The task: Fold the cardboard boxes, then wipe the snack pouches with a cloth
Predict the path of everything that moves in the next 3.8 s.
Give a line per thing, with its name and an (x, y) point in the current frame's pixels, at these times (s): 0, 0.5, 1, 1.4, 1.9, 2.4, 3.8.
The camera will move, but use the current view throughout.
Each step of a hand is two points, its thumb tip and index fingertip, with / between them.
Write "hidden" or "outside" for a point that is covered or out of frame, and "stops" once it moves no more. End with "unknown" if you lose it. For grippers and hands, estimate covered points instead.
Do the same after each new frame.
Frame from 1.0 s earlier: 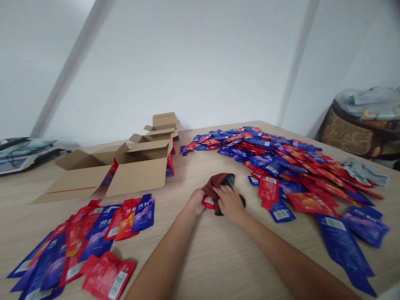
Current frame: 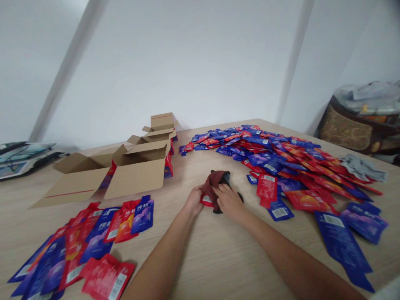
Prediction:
brown cloth: (216, 185) (214, 193) (216, 205) (216, 201) (215, 201) (214, 198) (218, 193)
red snack pouch: (202, 186) (202, 184) (201, 183) (180, 197) (140, 201) (143, 205) (143, 205)
blue snack pouch: (182, 150) (182, 150) (182, 150) (182, 150) (182, 150) (182, 150) (207, 181)
right hand: (220, 200)/(212, 190) (218, 205)/(210, 195) (224, 205)/(211, 204) (225, 203)/(213, 201) (225, 203)/(212, 202) (223, 201)/(211, 198) (228, 198)/(216, 191)

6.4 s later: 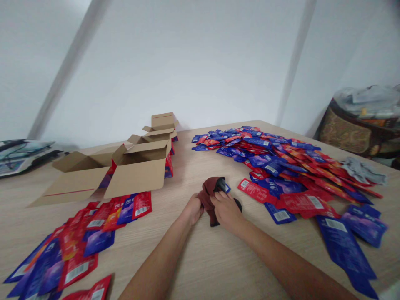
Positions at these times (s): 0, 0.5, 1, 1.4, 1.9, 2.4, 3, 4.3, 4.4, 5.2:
brown cloth: (211, 196) (237, 181) (212, 193) (214, 191) (230, 183) (227, 184) (223, 183) (209, 198) (206, 209) (224, 187)
blue snack pouch: (226, 188) (214, 190) (201, 203) (200, 204) (209, 202) (210, 204) (210, 206) (208, 185) (207, 183) (198, 188)
left hand: (210, 198)/(214, 194) (205, 197)/(208, 189) (208, 199)/(207, 192) (204, 201)/(205, 191) (198, 203)/(202, 193) (211, 200)/(208, 197) (214, 211)/(210, 201) (206, 194)/(209, 193) (204, 194)/(208, 192) (199, 194)/(200, 187)
right hand: (216, 206)/(209, 198) (242, 183)/(236, 173) (217, 205)/(210, 194) (215, 205)/(208, 193) (233, 190)/(226, 183) (233, 190)/(225, 180) (224, 193)/(219, 188) (215, 213)/(204, 205) (213, 218)/(202, 216) (227, 196)/(221, 184)

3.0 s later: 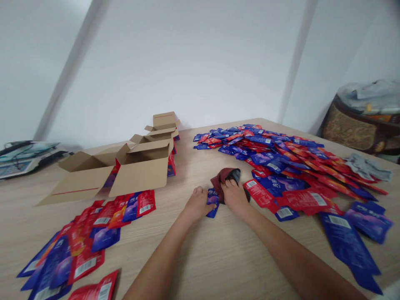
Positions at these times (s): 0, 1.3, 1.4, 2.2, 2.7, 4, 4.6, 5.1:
brown cloth: (225, 180) (211, 195) (208, 206) (226, 183) (223, 186) (243, 168) (220, 184) (233, 179)
blue snack pouch: (212, 203) (209, 182) (209, 180) (200, 185) (195, 186) (140, 233) stops
red snack pouch: (260, 194) (260, 194) (260, 194) (260, 194) (260, 194) hidden (211, 198) (213, 191)
left hand: (216, 207)/(212, 197) (208, 191)/(211, 190) (206, 190)/(210, 189) (201, 191)/(202, 184) (204, 197)/(204, 191) (245, 189)/(245, 185) (216, 199)/(214, 194) (210, 188)/(212, 193)
right hand: (226, 190)/(221, 185) (218, 209)/(207, 201) (216, 213)/(205, 212) (229, 192)/(223, 181) (229, 192)/(221, 181) (247, 181)/(241, 166) (223, 194)/(217, 191) (237, 187)/(230, 174)

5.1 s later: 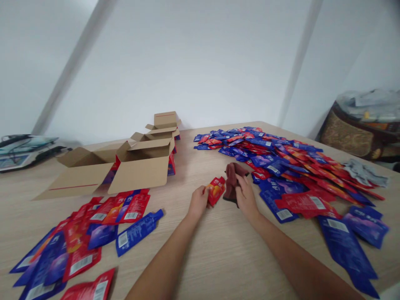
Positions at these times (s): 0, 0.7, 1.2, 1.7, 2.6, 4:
brown cloth: (234, 181) (214, 196) (232, 184) (231, 181) (220, 188) (214, 196)
red snack pouch: (216, 191) (212, 187) (209, 184) (214, 193) (211, 211) hidden
left hand: (211, 188)/(212, 193) (211, 196)/(214, 194) (206, 191)/(209, 188) (208, 193)/(211, 192) (213, 199)/(216, 192) unknown
right hand: (238, 189)/(231, 175) (217, 207)/(210, 203) (238, 189)/(228, 184) (234, 189)/(228, 183) (226, 200)/(215, 188) (223, 202)/(211, 196)

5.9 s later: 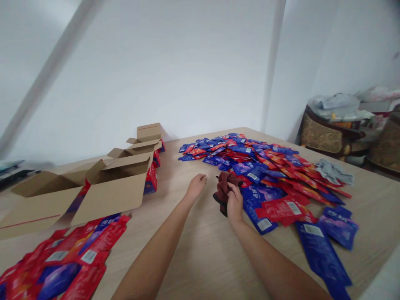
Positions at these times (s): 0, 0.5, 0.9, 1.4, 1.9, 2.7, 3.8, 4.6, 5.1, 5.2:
brown cloth: (226, 189) (224, 189) (199, 205) (207, 201) (208, 201) (193, 223) (188, 219) (205, 202) (214, 197) (211, 198)
blue snack pouch: hidden hidden (187, 219) (189, 221) (191, 223) (202, 203) (207, 205) (186, 218) (187, 215) (186, 214)
right hand: (230, 193)/(223, 182) (227, 192)/(222, 179) (207, 211)/(196, 202) (211, 207)/(201, 200) (211, 209)/(203, 204) (198, 227)/(187, 225) (191, 227)/(182, 215) (205, 216)/(197, 205) (216, 202)/(210, 193) (211, 206)/(204, 195)

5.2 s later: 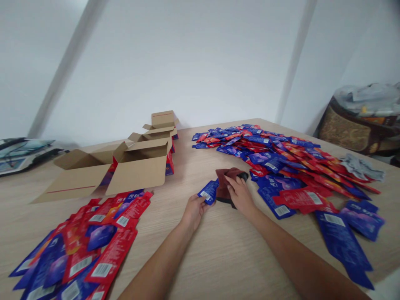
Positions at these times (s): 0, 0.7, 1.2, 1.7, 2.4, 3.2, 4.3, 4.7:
brown cloth: (227, 182) (212, 197) (227, 214) (229, 204) (233, 190) (234, 185) (231, 184) (222, 185)
blue snack pouch: (209, 193) (206, 191) (204, 190) (208, 183) (153, 209) (145, 217) stops
left hand: (208, 198)/(208, 194) (206, 195)/(209, 194) (199, 196)/(200, 190) (197, 196)/(202, 189) (176, 207)/(172, 214) unknown
right hand: (228, 189)/(221, 179) (217, 203)/(206, 197) (229, 207)/(219, 210) (233, 197)/(224, 198) (238, 189)/(230, 184) (238, 184)/(232, 176) (233, 189)/(226, 181) (223, 193)/(215, 186)

